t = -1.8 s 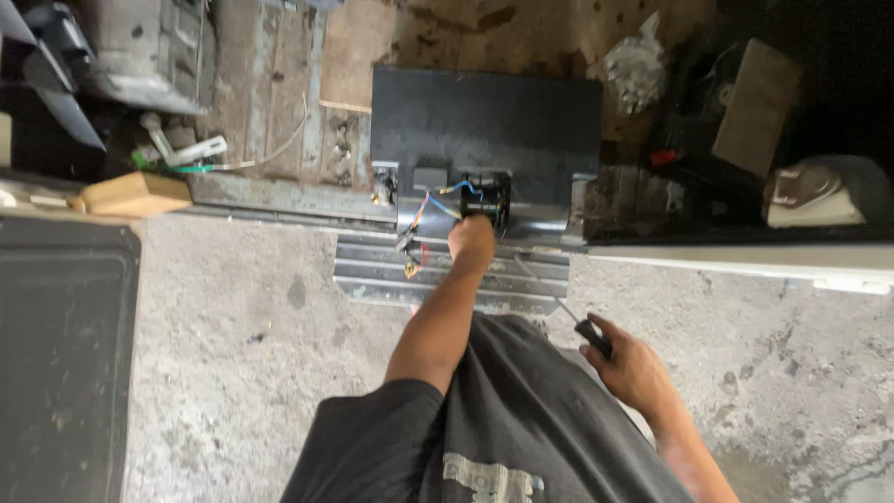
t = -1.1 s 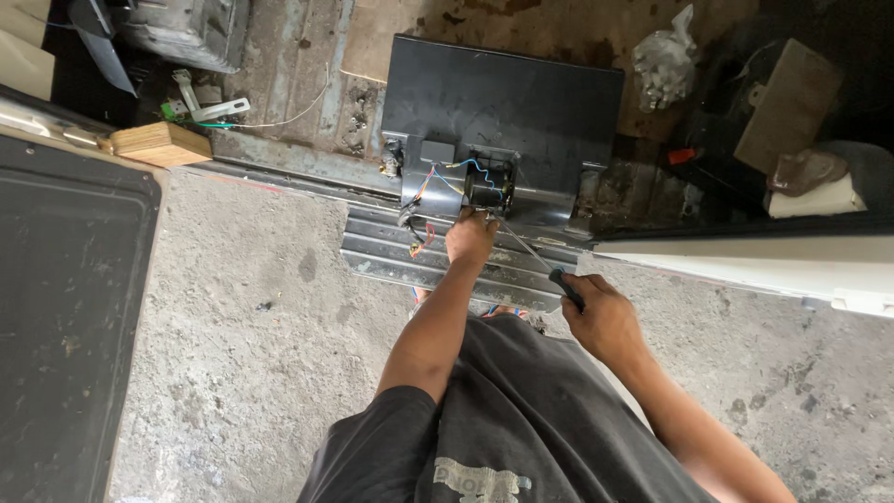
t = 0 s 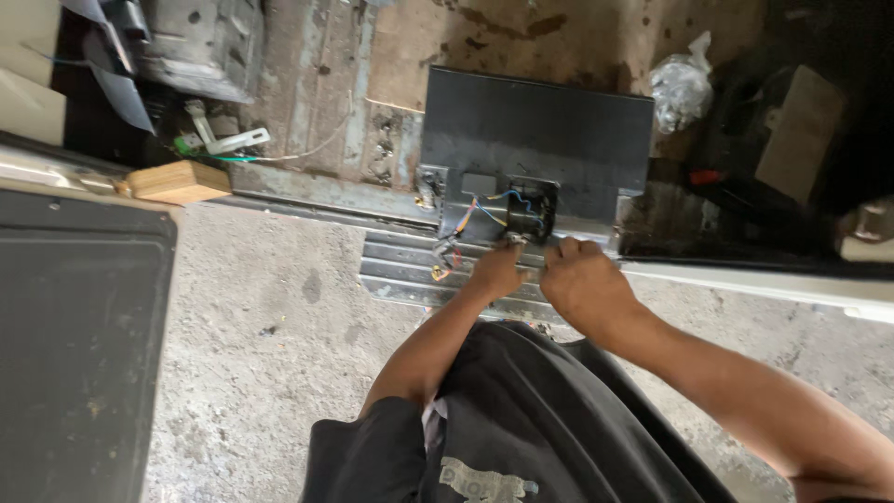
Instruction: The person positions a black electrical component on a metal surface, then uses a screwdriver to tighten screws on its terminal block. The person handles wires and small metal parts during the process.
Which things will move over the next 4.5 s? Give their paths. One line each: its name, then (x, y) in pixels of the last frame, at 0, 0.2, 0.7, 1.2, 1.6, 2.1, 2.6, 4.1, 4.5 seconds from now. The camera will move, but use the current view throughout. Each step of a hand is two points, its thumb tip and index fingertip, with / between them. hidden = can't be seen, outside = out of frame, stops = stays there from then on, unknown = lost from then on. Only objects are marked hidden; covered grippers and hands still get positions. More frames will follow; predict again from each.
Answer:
black and blue screwdriver: (549, 243) (543, 248) (567, 265) (562, 249) (556, 237) (566, 235) (568, 235) (559, 237) (555, 244)
left hand: (531, 272)/(520, 245) (473, 250)/(463, 260) (385, 148)/(387, 143) (412, 201)/(415, 198) (498, 242)/(499, 235) (505, 225)/(505, 223) (510, 231)/(505, 229) (513, 230)/(520, 232) (512, 230)/(515, 229)
right hand: (574, 286)/(569, 278) (567, 279)/(563, 270) (597, 294)/(582, 276) (592, 262)/(583, 250) (586, 246)/(580, 233) (593, 235)/(586, 226) (599, 232)/(584, 220) (578, 225)/(569, 172) (568, 236)/(545, 192)

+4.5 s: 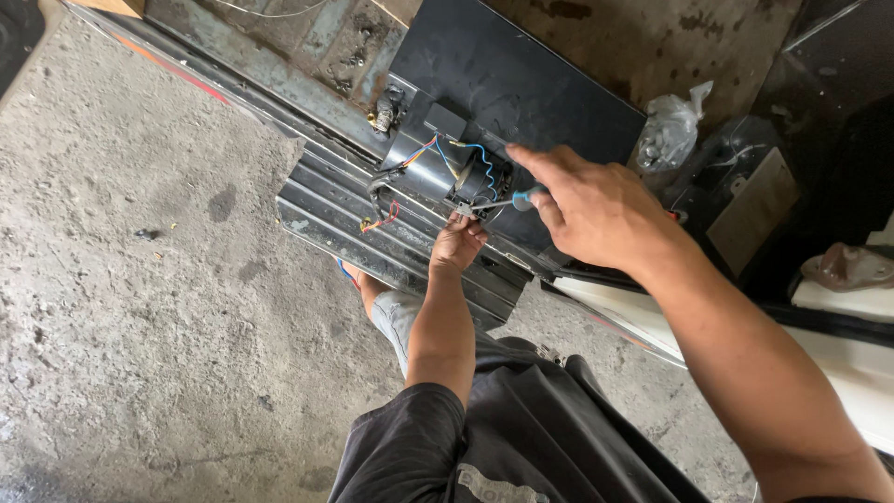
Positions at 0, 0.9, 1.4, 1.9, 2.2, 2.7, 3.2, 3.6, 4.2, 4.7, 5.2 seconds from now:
right hand: (529, 196)/(522, 140) (515, 190)/(510, 143) (521, 179)/(527, 122) (549, 204)/(516, 162) (536, 195)/(545, 150) (532, 196)/(528, 138) (536, 171)/(539, 144) (521, 183)/(522, 151) (531, 184)/(541, 120) (538, 183)/(538, 122) (543, 174)/(550, 129)

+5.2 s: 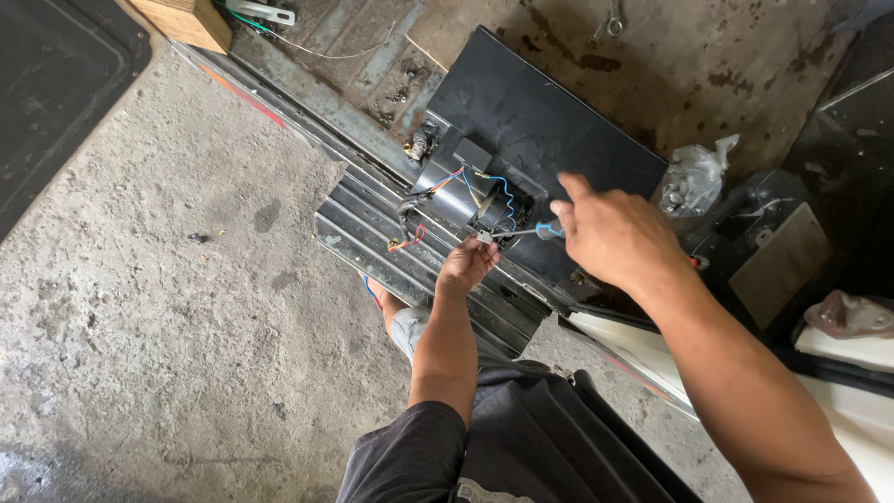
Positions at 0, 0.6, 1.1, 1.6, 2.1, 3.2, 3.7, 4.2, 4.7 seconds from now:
black and blue screwdriver: (534, 231) (538, 229) (530, 229) (539, 230) (576, 298) (563, 352) (581, 337) (586, 375) (589, 387)
small metal screw: hidden hidden hidden hidden hidden hidden (375, 159) (440, 244) (496, 255)
left hand: (485, 230)/(487, 223) (484, 228)/(485, 223) (473, 233)/(478, 227) (462, 259)/(463, 258) (400, 111)/(405, 106) (424, 81)/(422, 80) (380, 166)/(374, 158) (430, 235)/(437, 240) (492, 244)/(494, 255)
right hand: (559, 211)/(570, 171) (562, 209)/(578, 172) (537, 237)/(534, 168) (548, 238)/(558, 197) (603, 325)/(632, 301) (582, 374)/(608, 362) (601, 357)/(625, 337) (617, 405)/(627, 380) (613, 449)/(625, 425)

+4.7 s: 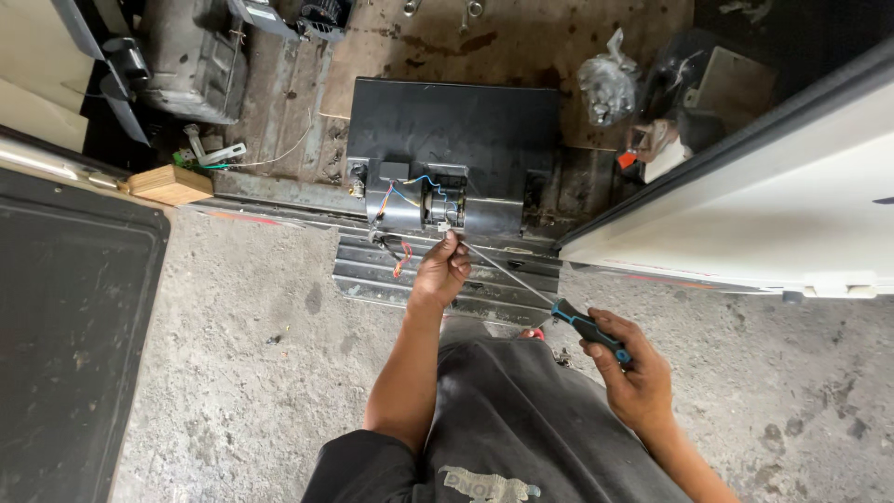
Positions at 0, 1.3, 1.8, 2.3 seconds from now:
black and blue screwdriver: (553, 305) (481, 286) (471, 282) (452, 232)
left hand: (448, 233)/(456, 240) (468, 234)/(471, 237) (468, 232)/(472, 236) (456, 246)/(462, 241)
right hand: (594, 346)/(599, 322) (491, 325)/(507, 305) (478, 326)/(489, 306) (466, 261)/(458, 244)

